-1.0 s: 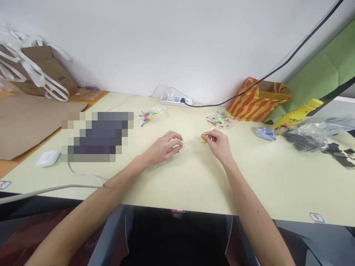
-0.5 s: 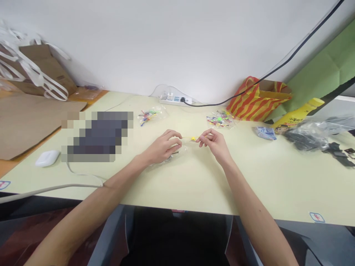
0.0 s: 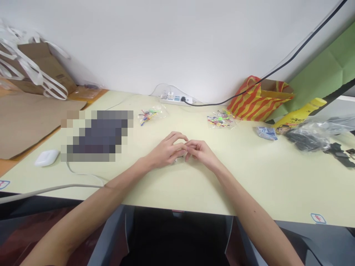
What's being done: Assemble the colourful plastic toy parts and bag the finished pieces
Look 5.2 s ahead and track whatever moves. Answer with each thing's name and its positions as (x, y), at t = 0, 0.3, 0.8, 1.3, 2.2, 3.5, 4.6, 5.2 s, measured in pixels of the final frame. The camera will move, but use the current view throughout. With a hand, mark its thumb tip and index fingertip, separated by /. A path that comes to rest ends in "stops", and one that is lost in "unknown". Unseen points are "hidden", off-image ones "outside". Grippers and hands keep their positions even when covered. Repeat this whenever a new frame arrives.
left hand: (184, 152)/(189, 152) (184, 153)/(188, 154) (185, 153)/(188, 153) (185, 152)/(188, 153) (186, 152)/(190, 152) (178, 137)/(175, 140) (173, 136)/(177, 139) (179, 142)/(171, 134)
right hand: (183, 147)/(183, 151) (182, 151)/(183, 154) (184, 151)/(183, 151) (182, 153)/(178, 153) (181, 153)/(179, 157) (190, 140)/(187, 140) (196, 138)/(192, 139) (192, 139)/(197, 133)

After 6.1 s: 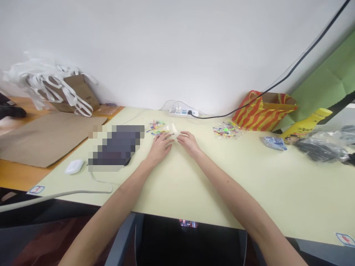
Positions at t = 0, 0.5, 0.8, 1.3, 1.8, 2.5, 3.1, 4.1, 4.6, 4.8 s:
clear plastic bag: (225, 132) (225, 132) (229, 131) (207, 152) (200, 158) (198, 150) (202, 152) (198, 159) stops
black plastic arrow spinner: hidden hidden hidden hidden hidden hidden hidden (196, 158) (202, 157) (207, 154)
left hand: (171, 145)/(175, 142) (173, 143)/(176, 142) (179, 145)/(182, 143) (194, 165)/(195, 141) (191, 165)/(197, 150) (189, 155)/(192, 141) (191, 157)/(187, 154) (193, 165)/(195, 152) (191, 167)/(195, 149) (190, 163)/(192, 147)
right hand: (178, 137)/(180, 134) (236, 144)/(232, 135) (236, 138)/(233, 138) (208, 145)/(207, 146) (212, 151)/(212, 153) (210, 150)/(209, 151) (215, 154)/(211, 156) (207, 162)/(205, 164) (212, 158)/(210, 160) (217, 156)/(215, 158)

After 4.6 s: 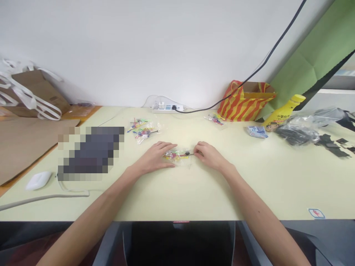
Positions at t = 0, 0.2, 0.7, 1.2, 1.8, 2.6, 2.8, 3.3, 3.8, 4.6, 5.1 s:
clear plastic bag: (179, 156) (177, 155) (174, 153) (183, 150) (175, 135) (166, 131) stops
blue plastic arrow: hidden hidden hidden (191, 153) (191, 153) (173, 145) (176, 147) (178, 151) (177, 149) (181, 146) (181, 148)
blue round spinner base: hidden hidden hidden (195, 152) (195, 152) (174, 144) (177, 146) stops
black plastic arrow spinner: (187, 154) (192, 151) (193, 150) (201, 151) (200, 152) hidden hidden hidden hidden hidden hidden
left hand: (175, 167)/(178, 147) (174, 162)/(176, 145) (170, 155)/(174, 143) (178, 154)/(189, 141) (170, 142)/(169, 131) (177, 149)/(183, 148) (179, 151)/(185, 148) (181, 153)/(181, 154) (177, 152)/(180, 150) (181, 156)/(182, 153) (182, 154)/(185, 148)
right hand: (198, 154)/(196, 156) (203, 151)/(200, 154) (203, 152)/(201, 154) (206, 151)/(202, 153) (206, 147)/(204, 150) (186, 159)/(186, 154) (187, 160)/(186, 156) (192, 158)/(191, 159) (189, 153)/(187, 148) (189, 149)/(185, 148) (185, 151)/(183, 148)

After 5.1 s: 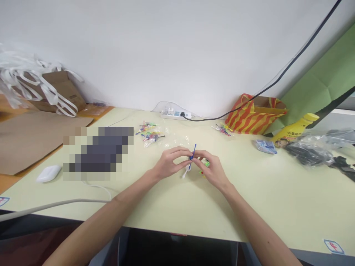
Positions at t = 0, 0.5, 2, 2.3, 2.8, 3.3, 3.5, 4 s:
blue plastic arrow: (192, 157) (196, 161) (176, 169) stops
blue round spinner base: (191, 157) (192, 160) (168, 160) (170, 160) (173, 161) stops
white plastic arrow: (185, 173) (185, 173) (183, 172) (185, 171) (194, 158) (194, 156) (195, 156) (192, 159)
white round spinner base: (188, 168) hidden (187, 168) (188, 167) (189, 160) stops
left hand: (190, 162)/(194, 156) (194, 167)/(195, 161) (178, 167)/(179, 162) (185, 167)/(187, 162) (188, 163)/(189, 159) stops
right hand: (194, 159)/(191, 156) (195, 160)/(196, 161) (188, 170)/(188, 167) (191, 167)/(189, 169) (190, 163)/(190, 158) (189, 161)/(190, 159) (191, 159)/(190, 157) (192, 159)/(196, 153)

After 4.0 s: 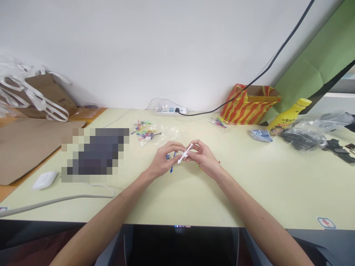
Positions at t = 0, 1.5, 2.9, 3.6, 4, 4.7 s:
white plastic arrow: (185, 153) (185, 155) (187, 159) (185, 163) (186, 163) (192, 153)
white round spinner base: (185, 155) (185, 153) (186, 157) (183, 161) (183, 161) (164, 177)
left hand: (183, 157)/(187, 153) (183, 157)/(184, 153) (186, 161)/(188, 156) (181, 163)/(185, 160) (182, 163)/(186, 160) (174, 151)/(178, 151)
right hand: (187, 153)/(191, 147) (186, 154)/(185, 149) (190, 152)/(189, 156) (186, 156)/(187, 160) (186, 156)/(188, 159) (194, 146)/(195, 149)

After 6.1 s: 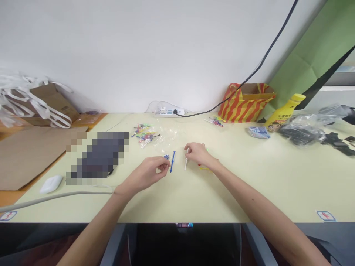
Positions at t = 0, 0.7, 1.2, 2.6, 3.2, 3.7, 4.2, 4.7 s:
black plastic arrow spinner: (201, 150) (201, 150) (204, 148) (200, 146) (192, 155) stops
left hand: (167, 168)/(170, 170) (170, 165)/(172, 165) (188, 160)/(188, 156) (188, 157)/(187, 154) (191, 158)/(196, 154) (193, 160)/(194, 156) (191, 157)/(193, 155) (189, 157)/(193, 154)
right hand: (189, 156)/(185, 152) (206, 144)/(205, 146) (204, 149)/(206, 148) (203, 151)/(198, 143) (194, 159)/(191, 143) (193, 151)/(197, 155) stops

